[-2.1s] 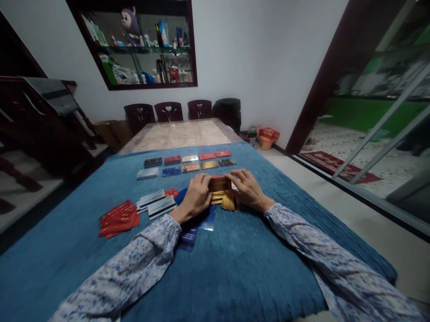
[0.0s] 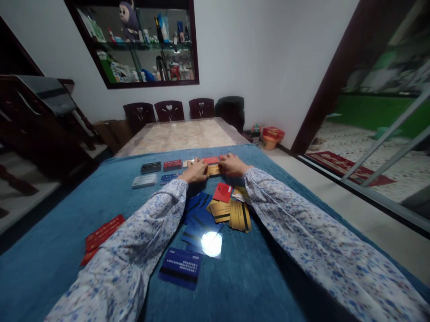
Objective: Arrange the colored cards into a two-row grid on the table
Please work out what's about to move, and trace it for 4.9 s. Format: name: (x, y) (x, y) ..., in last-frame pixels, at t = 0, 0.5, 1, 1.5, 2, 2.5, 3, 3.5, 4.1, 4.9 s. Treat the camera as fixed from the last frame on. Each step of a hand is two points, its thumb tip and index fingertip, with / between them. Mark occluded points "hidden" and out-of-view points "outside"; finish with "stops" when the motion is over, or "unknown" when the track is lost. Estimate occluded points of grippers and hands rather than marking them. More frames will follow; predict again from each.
left hand: (207, 176)/(207, 173) (205, 177)/(205, 176) (206, 177)/(206, 176) (206, 178)/(206, 175) (201, 175)/(204, 170) (192, 183)/(196, 177) (183, 197)/(189, 190) (181, 212)/(184, 209) (182, 224)/(184, 220) (178, 214)/(184, 217)
right hand: (224, 172)/(219, 169) (223, 172)/(219, 170) (223, 172)/(219, 170) (223, 174)/(220, 172) (221, 171)/(218, 166) (213, 169)/(213, 172) (202, 181)/(202, 183) (201, 206)/(188, 201) (203, 209)/(192, 205) (203, 199)/(195, 201)

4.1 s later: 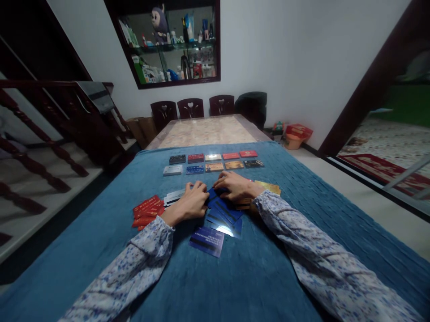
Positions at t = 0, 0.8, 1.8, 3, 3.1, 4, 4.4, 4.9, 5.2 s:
blue card: (212, 193) (213, 193) (210, 186) (208, 183) (208, 183) (204, 185) (196, 179) (194, 173) (194, 171)
left hand: (205, 207)/(207, 205) (203, 198)/(207, 202) (198, 193)/(205, 183) (198, 193)/(202, 181) (199, 193)/(203, 182) (194, 194)/(197, 186) (186, 188)/(190, 181) (184, 180)/(188, 177) (185, 177)/(189, 175)
right hand: (223, 198)/(214, 193) (224, 189)/(216, 189) (221, 187)/(213, 179) (221, 189)/(214, 177) (220, 189)/(214, 177) (215, 192)/(213, 183) (205, 186)/(205, 178) (203, 179)/(203, 172) (203, 177)/(204, 171)

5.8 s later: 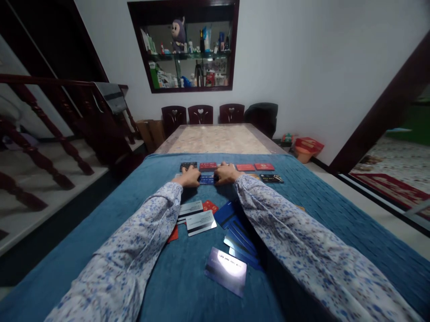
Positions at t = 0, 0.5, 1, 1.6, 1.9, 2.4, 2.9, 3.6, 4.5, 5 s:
silver card: (201, 223) (201, 223) (201, 223) (201, 223) (201, 223) (201, 223) (200, 221) (199, 220) (197, 209) (196, 207)
left hand: (196, 184)/(199, 183) (196, 184)/(199, 182) (196, 184)/(200, 181) (197, 187)/(201, 186) (196, 192)/(201, 188) (191, 210)/(197, 204) (193, 229)/(195, 222) (191, 235)/(195, 228) (183, 216)/(192, 205) (184, 218)/(189, 202)
right hand: (216, 185)/(216, 179) (216, 186)/(215, 180) (216, 185)/(215, 181) (217, 183)/(213, 179) (216, 188)/(211, 182) (213, 205)/(207, 198) (214, 224)/(204, 212) (213, 224)/(209, 219) (209, 207)/(201, 201) (211, 211)/(202, 199)

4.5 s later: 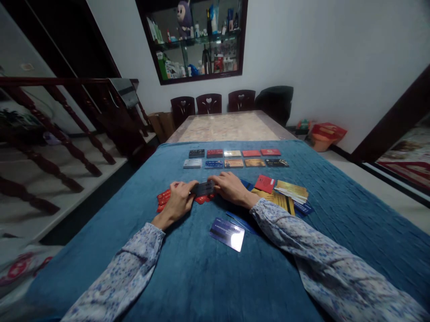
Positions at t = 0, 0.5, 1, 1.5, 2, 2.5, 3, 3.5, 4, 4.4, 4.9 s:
silver card: (204, 189) (203, 187) (203, 187) (204, 189) (203, 188) (198, 184) (194, 172) (192, 165) stops
left hand: (192, 194)/(199, 185) (193, 196)/(197, 182) (193, 198)/(197, 182) (193, 198)/(197, 187) (192, 197)/(197, 187) (186, 191)/(191, 184) (183, 179)/(189, 172) (182, 171)/(188, 165) stops
right hand: (215, 187)/(208, 182) (216, 190)/(208, 180) (215, 190)/(211, 181) (214, 195)/(213, 185) (214, 196)/(213, 187) (209, 190)/(210, 183) (202, 180)/(204, 175) (201, 172)/(201, 168) (201, 168)/(201, 165) stops

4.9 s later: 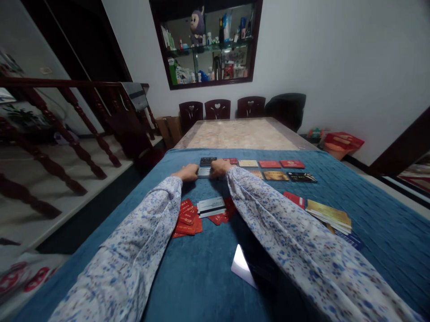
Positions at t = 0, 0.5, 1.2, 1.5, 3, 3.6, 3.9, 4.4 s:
left hand: (195, 178)/(199, 175) (195, 179)/(199, 173) (189, 184)/(195, 177) (187, 191)/(193, 182) (175, 222)/(178, 211) stops
right hand: (214, 179)/(212, 170) (214, 179)/(212, 172) (214, 177)/(211, 170) (213, 183)/(209, 176) (193, 217)/(190, 208) (190, 220)/(192, 210) (190, 218)/(192, 209) (192, 219)/(195, 208)

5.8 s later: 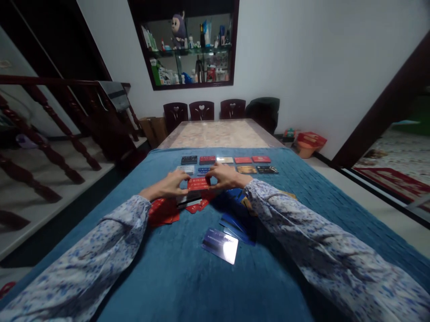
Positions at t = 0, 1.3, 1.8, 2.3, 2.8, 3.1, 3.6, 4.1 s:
red card: (198, 184) (235, 160) (240, 158) stops
left hand: (188, 191)/(191, 183) (229, 164)/(227, 162) (234, 162)/(232, 161) (236, 163)/(232, 162) (235, 163)/(233, 162) (235, 163)/(234, 163) (235, 162)/(234, 160) (229, 165)/(231, 163)
right hand: (209, 192)/(209, 184) (244, 165)/(244, 162) (249, 163)/(246, 160) (249, 162)/(247, 161) (251, 163)/(247, 161) (251, 163)/(247, 162) (249, 161)/(246, 158) (245, 161)/(242, 159)

